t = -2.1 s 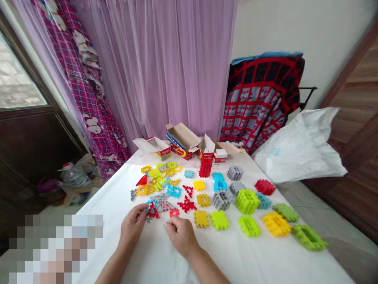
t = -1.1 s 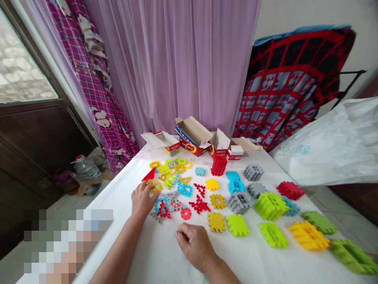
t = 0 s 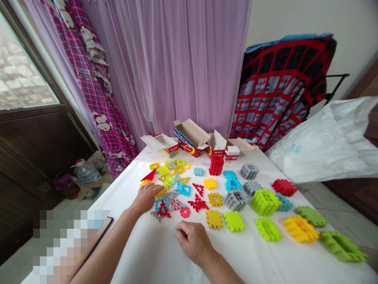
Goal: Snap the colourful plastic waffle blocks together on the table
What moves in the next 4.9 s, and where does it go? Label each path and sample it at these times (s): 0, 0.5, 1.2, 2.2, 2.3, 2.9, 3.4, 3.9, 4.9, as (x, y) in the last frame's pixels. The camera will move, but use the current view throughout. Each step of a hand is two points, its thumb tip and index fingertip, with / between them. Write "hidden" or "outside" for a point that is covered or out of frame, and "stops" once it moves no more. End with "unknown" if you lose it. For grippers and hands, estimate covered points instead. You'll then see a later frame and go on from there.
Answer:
yellow square waffle block: (161, 192) (161, 192) (172, 192) (182, 206) (182, 207) (184, 210) (215, 194) (215, 196) (214, 197)
left hand: (151, 196)/(165, 188) (157, 197)/(160, 188) (169, 200)/(168, 188) (179, 202)/(179, 207) (178, 202)/(178, 208) (182, 208)/(181, 212) (164, 196)/(169, 200) (164, 197)/(169, 200) (157, 192)/(161, 195)
right hand: (177, 231)/(177, 238) (177, 231)/(177, 238) (180, 223)/(178, 216) (188, 210)/(189, 199) (189, 212)/(190, 198) (185, 219)/(182, 202) (217, 204)/(212, 187) (217, 206)/(212, 190) (216, 201)/(209, 187)

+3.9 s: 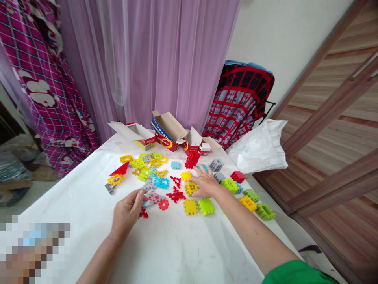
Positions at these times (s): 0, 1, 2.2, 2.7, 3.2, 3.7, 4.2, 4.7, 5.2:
yellow square waffle block: hidden hidden (160, 163) (162, 183) (163, 183) (167, 187) (166, 187) (189, 185) (190, 188)
left hand: (144, 192)/(147, 195) (134, 188)/(137, 191) (124, 183)/(129, 185) stops
right hand: (193, 196)/(189, 182) (192, 192)/(186, 180) (163, 160)/(161, 163) (174, 179)/(170, 180) (164, 190)/(158, 179) (173, 193)/(167, 181) (168, 194)/(166, 184) (194, 192)/(187, 181) (194, 196)/(189, 184)

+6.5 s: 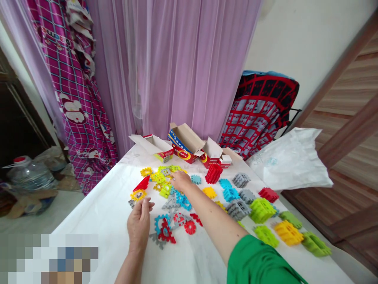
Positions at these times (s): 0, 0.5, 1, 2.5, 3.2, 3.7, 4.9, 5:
yellow square waffle block: hidden (170, 182) (175, 182) (168, 209) (183, 212) (219, 205) (219, 208) (219, 209)
lime green waffle block: (165, 190) (165, 190) (165, 190) (162, 197) stops
left hand: (147, 199)/(150, 200) (148, 200)/(152, 200) (148, 199)/(152, 200) (166, 204)/(168, 205) (163, 204)/(165, 203) (151, 199)/(155, 200) stops
right hand: (171, 180)/(171, 179) (172, 189)/(171, 182) (179, 186)/(175, 178) (181, 202)/(169, 199) (189, 220)/(181, 202) (224, 218)/(215, 198) stops

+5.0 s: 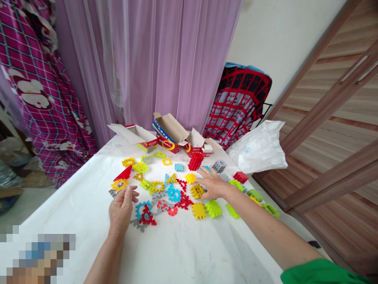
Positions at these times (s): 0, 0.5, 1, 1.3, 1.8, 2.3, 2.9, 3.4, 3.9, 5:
yellow square waffle frame: (158, 186) (157, 187) (152, 185) (153, 188) (155, 196) (187, 179) (198, 190) stops
left hand: (131, 186)/(136, 188) (123, 185)/(131, 188) (138, 186)/(139, 187) (148, 191)/(147, 190) (151, 194)/(151, 193) (140, 188)/(145, 190) (141, 188)/(143, 190) (141, 187)/(143, 190) (142, 187)/(143, 190) (128, 186)/(133, 188)
right hand: (203, 200)/(194, 183) (161, 192)/(159, 185) (157, 192)/(147, 179) (154, 196)/(148, 178) (161, 202)/(151, 190) (187, 189)/(182, 175) (204, 198)/(197, 184) (203, 198)/(196, 184) (202, 201)/(194, 186) (191, 190)/(183, 179)

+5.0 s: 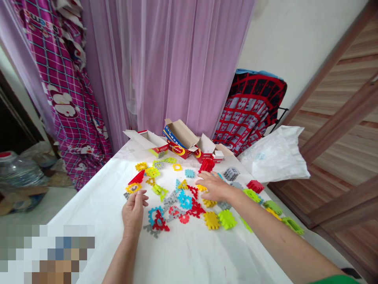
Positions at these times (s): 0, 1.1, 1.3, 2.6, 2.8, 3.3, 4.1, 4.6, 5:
yellow square waffle block: (141, 166) (139, 166) (140, 167) (176, 198) (204, 187) (212, 196) (212, 195) (208, 196) (205, 196)
left hand: (142, 190)/(146, 192) (130, 192)/(141, 194) (131, 191)/(142, 194) (157, 193)/(156, 194) (149, 190)/(150, 190) (150, 190)/(151, 191) (147, 190)/(149, 192) (138, 188)/(142, 191) (136, 188)/(142, 191)
right hand: (202, 197)/(194, 185) (146, 170)/(138, 165) (145, 172)/(141, 164) (179, 206)/(175, 190) (209, 201)/(201, 185) (219, 206)/(210, 189) (214, 201)/(204, 185) (174, 182)/(170, 179) (161, 183)/(155, 179)

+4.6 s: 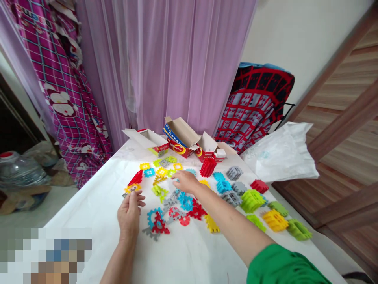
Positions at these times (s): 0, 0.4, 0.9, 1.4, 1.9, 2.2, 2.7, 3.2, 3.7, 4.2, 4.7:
yellow triangular waffle piece: (159, 178) (159, 176) (174, 174) (185, 187) (185, 186) (174, 183) (169, 184) (172, 180) (191, 167) (186, 172) (174, 179)
right hand: (174, 182)/(171, 180) (161, 184)/(156, 180) (174, 178)/(171, 171) (186, 181)/(180, 181) (188, 191)/(183, 182) (183, 182)/(170, 177) (173, 188)/(170, 183) (178, 184)/(175, 185) (193, 170)/(194, 170) (187, 177)/(189, 172) (178, 185)/(179, 182)

